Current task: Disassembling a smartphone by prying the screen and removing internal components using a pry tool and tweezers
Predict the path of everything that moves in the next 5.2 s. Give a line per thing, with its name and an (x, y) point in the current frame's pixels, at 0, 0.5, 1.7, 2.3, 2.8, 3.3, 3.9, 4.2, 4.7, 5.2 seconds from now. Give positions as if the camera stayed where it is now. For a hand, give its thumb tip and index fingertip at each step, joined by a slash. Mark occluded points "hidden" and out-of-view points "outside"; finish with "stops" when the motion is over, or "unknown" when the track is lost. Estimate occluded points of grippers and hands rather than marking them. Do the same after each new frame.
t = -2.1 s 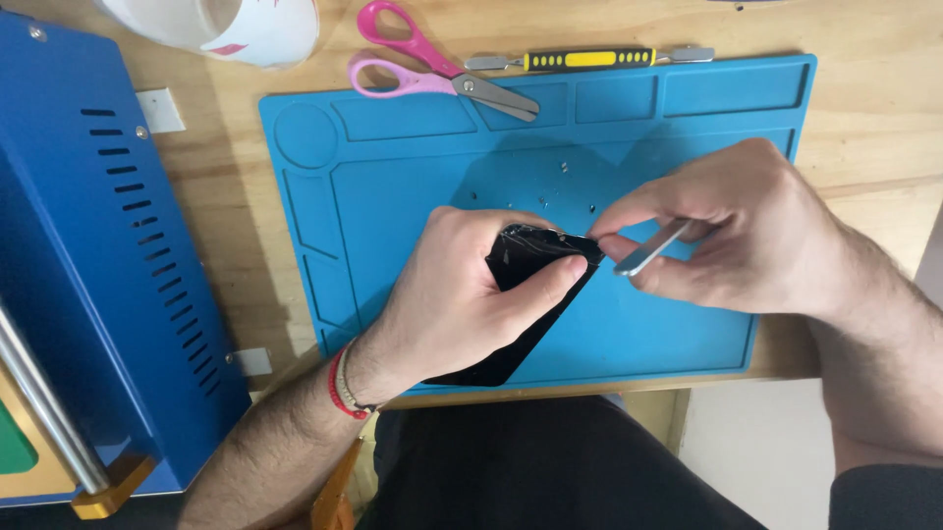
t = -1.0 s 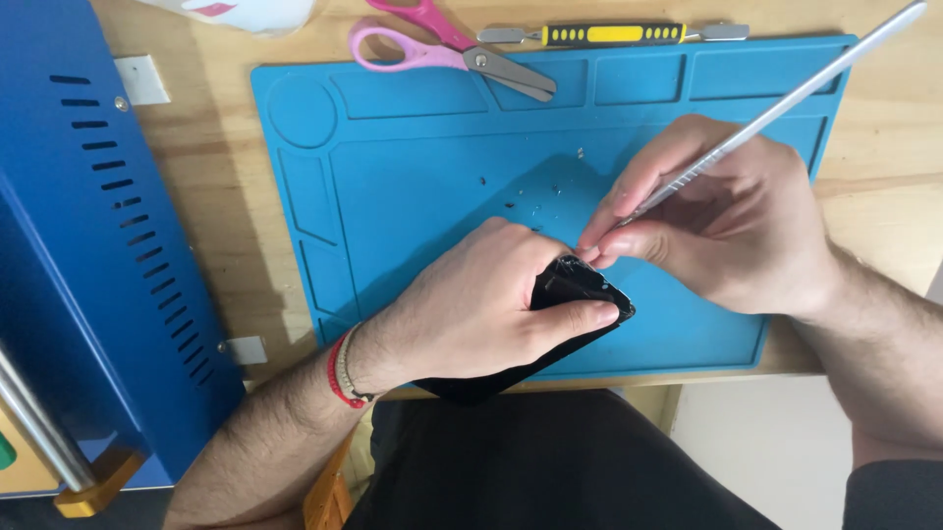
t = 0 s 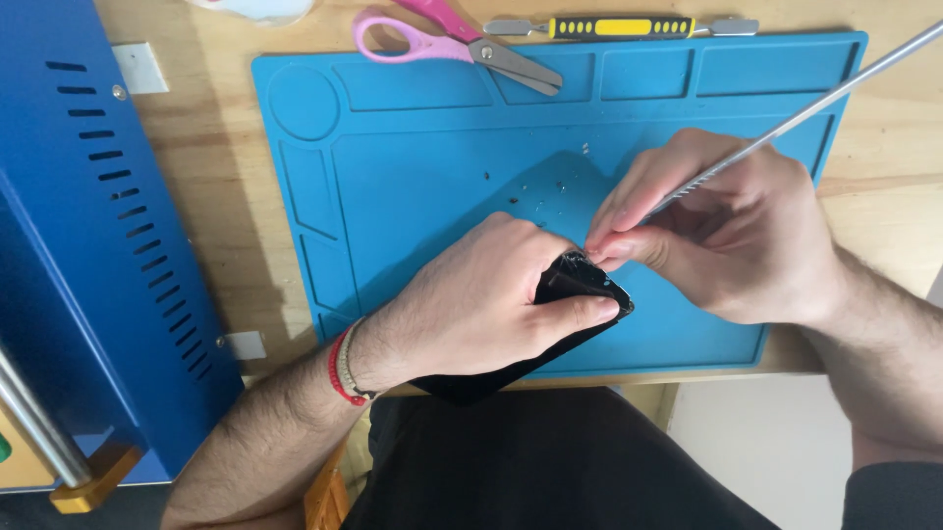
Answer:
silver metal scalpel-like pry tool: (766, 138) (762, 138) (754, 136) (731, 151) (723, 162) (715, 157) (707, 159) (707, 158) (698, 156) (708, 157)

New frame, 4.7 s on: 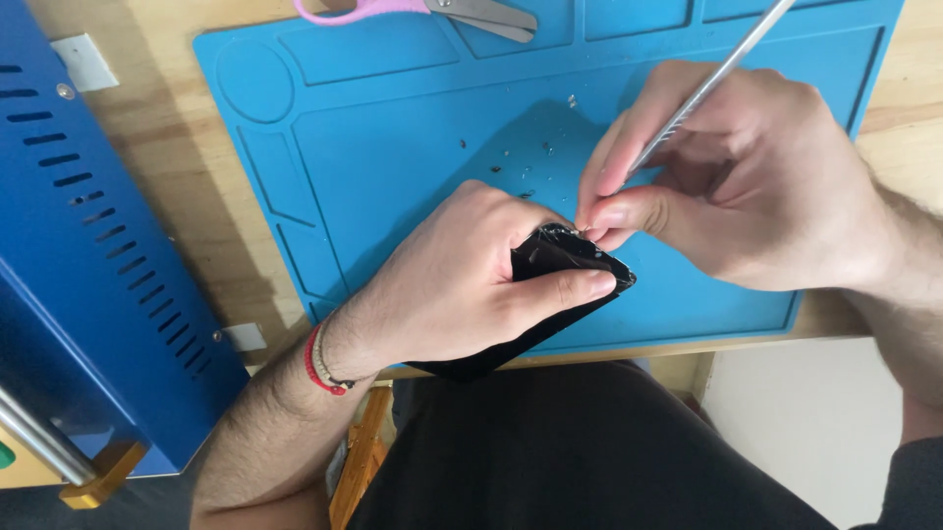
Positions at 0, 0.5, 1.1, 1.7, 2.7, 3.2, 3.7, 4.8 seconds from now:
silver metal scalpel-like pry tool: (695, 100) (708, 100) (724, 108) (658, 158) (706, 142) (663, 212) (642, 208) (657, 145)
right hand: (597, 215)/(608, 185) (595, 217)/(610, 187) (601, 228)/(610, 184) (614, 200)/(592, 188) (624, 153)/(602, 172) (572, 251)/(590, 235) (637, 159)/(629, 194) (636, 133)/(635, 141)

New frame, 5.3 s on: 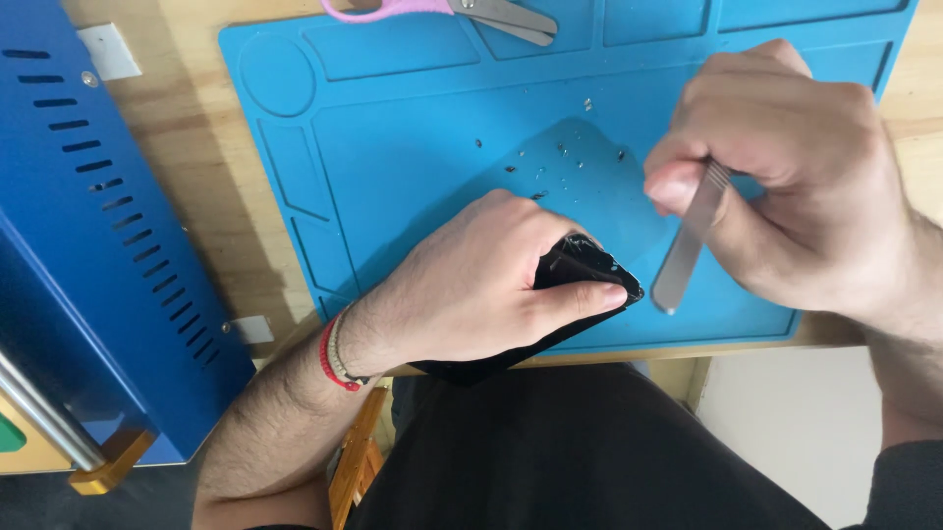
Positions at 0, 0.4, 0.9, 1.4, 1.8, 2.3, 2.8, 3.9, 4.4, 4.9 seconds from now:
black cracked smartphone: (551, 278) (553, 278) (562, 278) (559, 282) (558, 284) (561, 288) stops
silver metal scalpel-like pry tool: (716, 177) (772, 160) (768, 152) (747, 150) (745, 136) (727, 137) (710, 136) (734, 137) (757, 143) (755, 142)
right hand: (666, 163)/(677, 212) (609, 186)/(640, 160) (831, 117)/(649, 198) (629, 247)/(639, 208) (620, 227)/(629, 198) (629, 233)/(636, 202) (627, 233)/(634, 210) (627, 244)/(625, 213) (619, 249)/(623, 223) (624, 241)/(632, 219)

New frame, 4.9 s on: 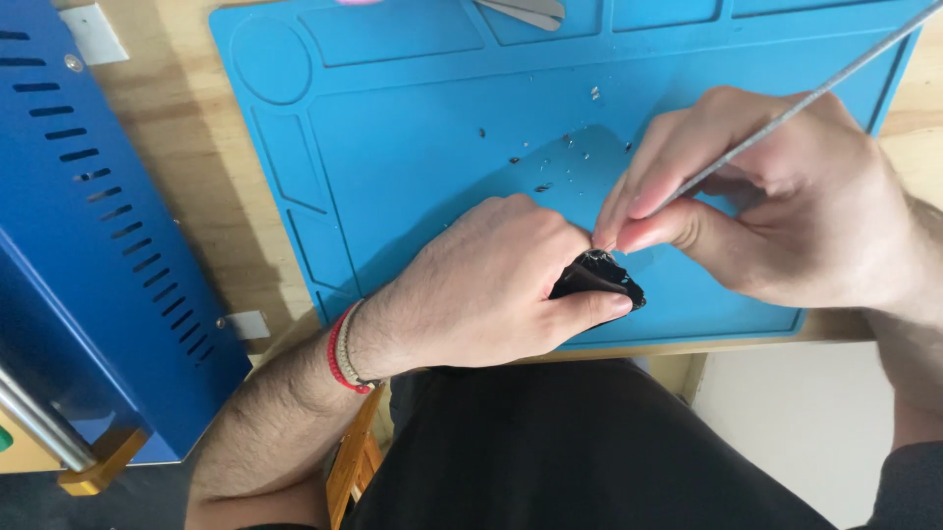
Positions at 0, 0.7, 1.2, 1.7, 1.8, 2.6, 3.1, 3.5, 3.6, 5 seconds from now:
silver metal scalpel-like pry tool: (769, 128) (753, 124) (747, 126) (724, 126) (710, 128) (713, 126) (719, 125) stops
right hand: (629, 233)/(638, 209) (628, 223)/(623, 216) (624, 223)/(626, 228) (624, 216)/(622, 214) (625, 216)/(628, 205) (632, 212)/(634, 198) (628, 217)/(632, 195) (632, 220)/(635, 200) (633, 222)/(636, 199) (638, 223)/(642, 183)

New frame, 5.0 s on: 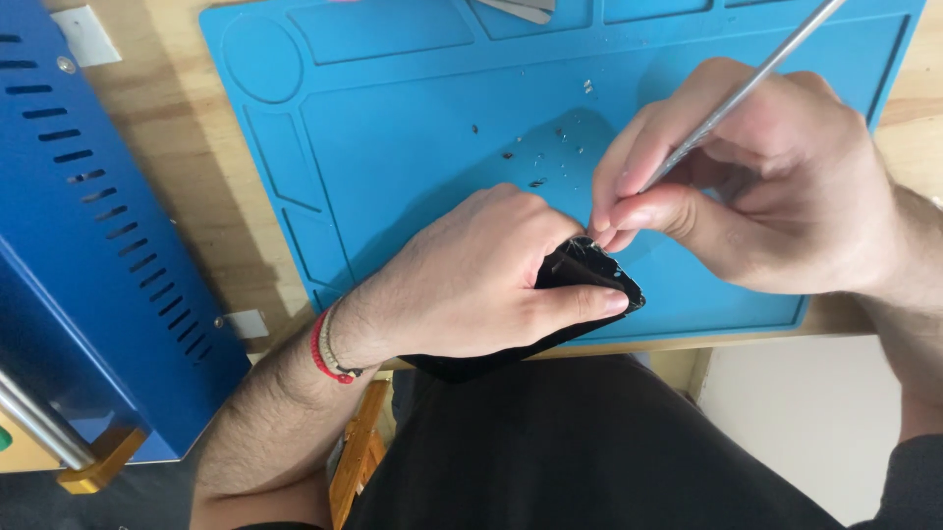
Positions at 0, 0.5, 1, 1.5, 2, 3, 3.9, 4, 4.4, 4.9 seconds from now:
silver metal scalpel-like pry tool: (716, 116) (676, 110) (668, 103) (673, 99) (672, 105) (675, 106) (679, 99) stops
right hand: (631, 217)/(634, 176) (622, 206)/(622, 168) (619, 193)/(616, 171) (621, 184)/(625, 155) (621, 199)/(626, 171) (622, 201)/(623, 172) (627, 187)/(630, 157) (624, 191)/(630, 158) (629, 194)/(632, 160) (631, 195)/(633, 161)

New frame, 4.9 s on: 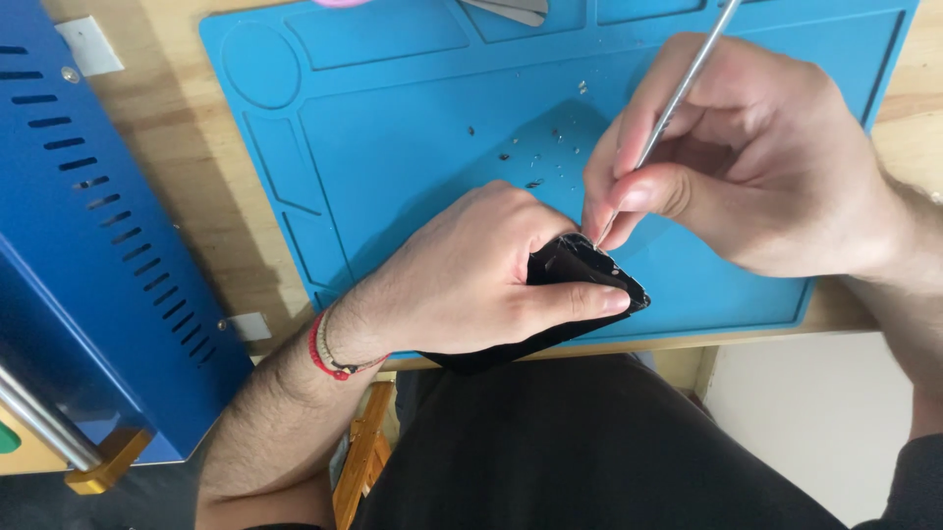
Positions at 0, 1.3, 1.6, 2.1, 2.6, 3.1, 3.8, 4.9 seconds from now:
black cracked smartphone: (545, 275) (543, 273) (541, 272) (554, 305) (554, 291) (549, 284) (554, 284) (546, 284)
silver metal scalpel-like pry tool: (673, 103) (674, 106) (670, 104) (711, 174) (643, 226) (649, 221) (650, 200) (639, 234)
left hand: (630, 304)/(519, 290) (630, 303)/(519, 286) (631, 301)/(519, 290) (636, 332)/(622, 320) (629, 313)/(519, 299) (631, 313)/(517, 298) (636, 317)/(518, 286) (620, 317)/(532, 305)
right hand: (623, 196)/(625, 162) (624, 198)/(623, 159) (618, 197)/(623, 161) (660, 217)/(639, 245) (610, 268)/(606, 261) (611, 250)/(617, 261) (605, 256)/(615, 258) (621, 259)/(621, 258)

